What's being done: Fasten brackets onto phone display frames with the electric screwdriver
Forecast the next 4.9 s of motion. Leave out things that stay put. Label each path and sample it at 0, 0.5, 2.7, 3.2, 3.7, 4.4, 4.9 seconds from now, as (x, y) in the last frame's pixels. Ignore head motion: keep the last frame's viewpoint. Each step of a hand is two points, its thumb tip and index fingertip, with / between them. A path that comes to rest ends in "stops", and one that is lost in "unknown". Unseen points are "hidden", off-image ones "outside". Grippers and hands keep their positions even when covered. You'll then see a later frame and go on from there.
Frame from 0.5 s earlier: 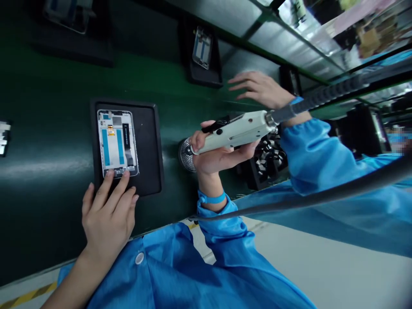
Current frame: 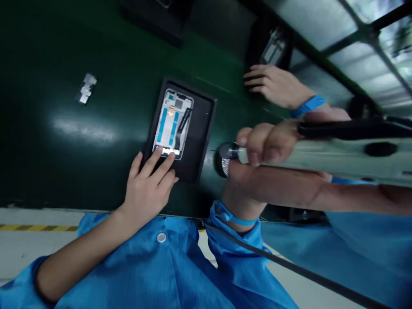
white electric screwdriver: (282, 142) (227, 137) (313, 129) (297, 127) (290, 129) (346, 112) (346, 112)
left hand: (173, 178)/(173, 175) (176, 180)/(175, 176) outside unknown

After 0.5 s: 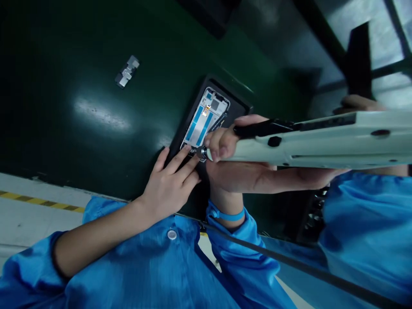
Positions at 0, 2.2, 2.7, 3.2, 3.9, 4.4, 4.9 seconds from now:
white electric screwdriver: (309, 144) (395, 153) (374, 147) (371, 148) outside stops
black tray with phone frame: hidden hidden hidden outside outside outside (143, 111)
left hand: (198, 178)/(196, 174) outside unknown
right hand: (359, 178)/(239, 126) outside/(328, 128) outside/(326, 121) outside/(317, 114) (346, 176)/outside (222, 135)/(217, 115) (202, 148)/(180, 124)

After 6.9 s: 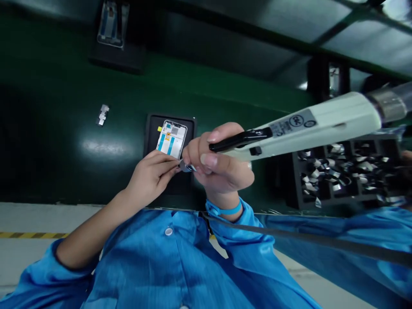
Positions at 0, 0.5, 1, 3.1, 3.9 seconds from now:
white electric screwdriver: hidden (272, 132) (268, 110) (247, 126) (247, 126)
small metal bracket: (103, 114) (103, 114) (103, 114) (164, 161) (180, 155)
left hand: (179, 168)/(184, 166) (181, 169)/(187, 169) (162, 168)/(162, 158) (158, 165)/(165, 160) (180, 156)/(182, 153)
right hand: (206, 160)/(214, 140) (207, 158)/(206, 143) (222, 132)/(239, 103) (185, 175)/(185, 166) (177, 158)/(175, 158)

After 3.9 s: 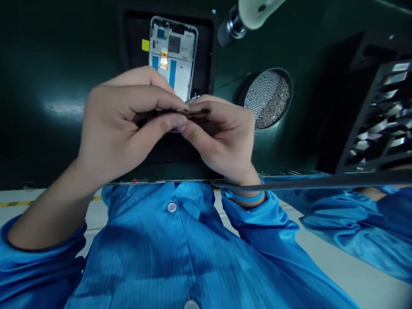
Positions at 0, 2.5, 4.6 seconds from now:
white electric screwdriver: (257, 10) outside outside
small metal bracket: (183, 112) (158, 106) (158, 106)
left hand: (186, 113)/(189, 109) (174, 147)/(177, 122) (182, 151)/(183, 124)
right hand: (180, 118)/(176, 118) outside unknown

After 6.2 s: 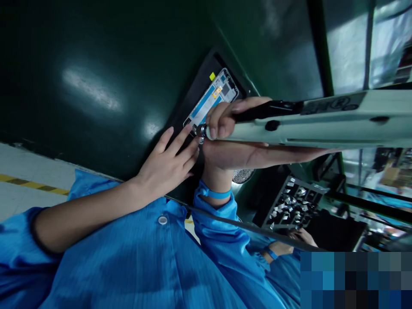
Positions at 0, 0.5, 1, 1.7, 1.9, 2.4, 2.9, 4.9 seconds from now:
white electric screwdriver: (306, 123) (380, 188) (340, 192) (317, 183) (317, 183) (311, 181) (365, 133) (344, 181)
black tray with phone frame: (209, 101) (209, 101) (209, 101) (209, 101) (209, 101) (209, 101) (209, 101) (198, 110)
small metal bracket: (197, 126) (197, 126) (197, 126) (197, 126) (197, 126) (197, 126) (197, 126) (189, 123)
left hand: (191, 170)/(201, 148) (200, 155)/(202, 146) (182, 168)/(192, 166) (187, 164)/(205, 142) (187, 163)/(208, 141) (187, 163)/(202, 143) (186, 162)/(198, 145) (169, 173)/(183, 169)
right hand: (300, 115)/(226, 112) (370, 229)/(270, 157) (363, 222)/(306, 170) (332, 202)/(286, 162) (331, 203)/(284, 162) (328, 202)/(283, 161) (403, 186)/(313, 111) (379, 213)/(325, 159)

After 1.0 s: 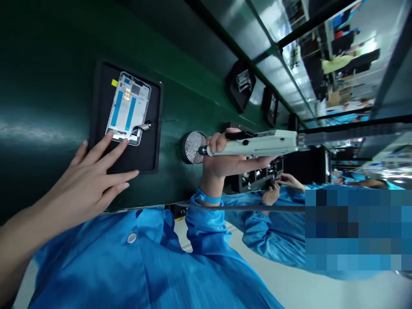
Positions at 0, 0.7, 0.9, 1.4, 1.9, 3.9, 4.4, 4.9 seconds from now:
white electric screwdriver: (252, 143) (240, 143) (240, 142) (235, 143) (199, 99) (252, 134) (243, 127) (249, 126)
black tray with phone frame: (129, 114) (129, 114) (129, 114) (129, 114) (129, 114) (118, 123) hidden hidden
small metal bracket: (122, 136) (122, 136) (122, 136) (122, 136) (122, 136) (111, 138) hidden hidden
left hand: (124, 181)/(139, 173) (132, 174)/(137, 148) (134, 173)/(139, 146) (133, 173)/(136, 149) (133, 172)/(137, 152) (120, 190)/(133, 180) unknown
right hand: (276, 160)/(225, 137) (255, 153)/(213, 135) (255, 155)/(213, 136) (252, 155)/(211, 135) (249, 128)/(156, 97) (284, 148)/(232, 121) (272, 135)/(214, 131) (278, 134)/(221, 131)

